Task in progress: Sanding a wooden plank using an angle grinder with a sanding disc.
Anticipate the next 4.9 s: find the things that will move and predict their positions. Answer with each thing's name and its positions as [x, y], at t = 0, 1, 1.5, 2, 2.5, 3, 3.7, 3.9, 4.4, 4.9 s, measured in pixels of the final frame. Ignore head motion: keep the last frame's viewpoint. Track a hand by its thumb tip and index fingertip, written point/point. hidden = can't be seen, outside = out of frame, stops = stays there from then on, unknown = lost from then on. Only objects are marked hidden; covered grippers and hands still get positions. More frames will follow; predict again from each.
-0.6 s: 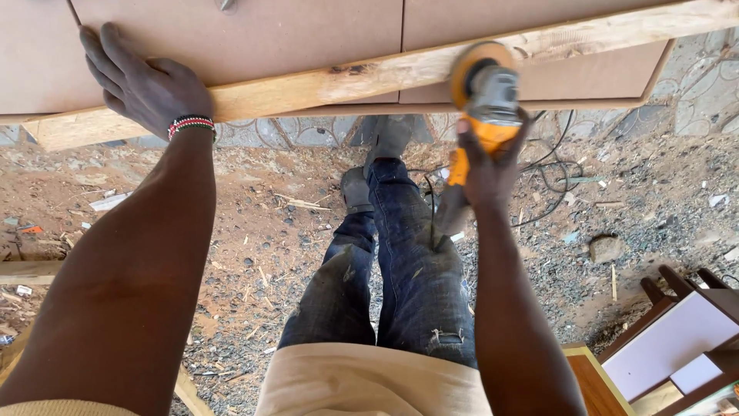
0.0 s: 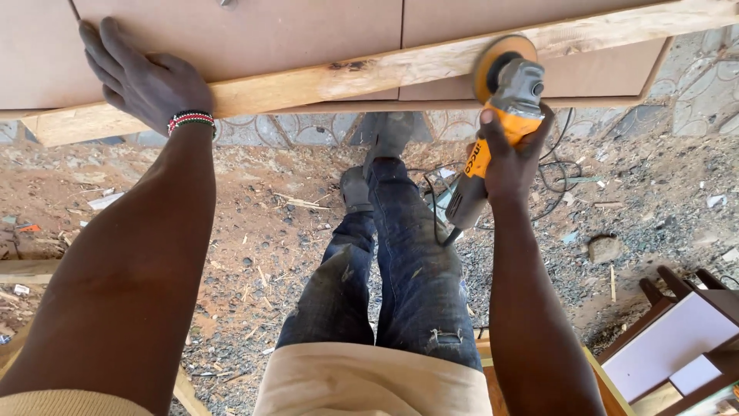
orange and grey angle grinder with sanding disc: [503, 125] [430, 132] [443, 128] [499, 121] [499, 124] [431, 128] [452, 110] [471, 103] [442, 111] [416, 110]
right hand: [481, 118]/[517, 103] [409, 140]/[449, 105] [417, 134]/[460, 107] [473, 124]/[511, 109] [473, 126]/[515, 112] [407, 137]/[449, 102] [421, 113]/[462, 87] [436, 105]/[479, 82] [407, 114]/[451, 88] [383, 113]/[428, 85]

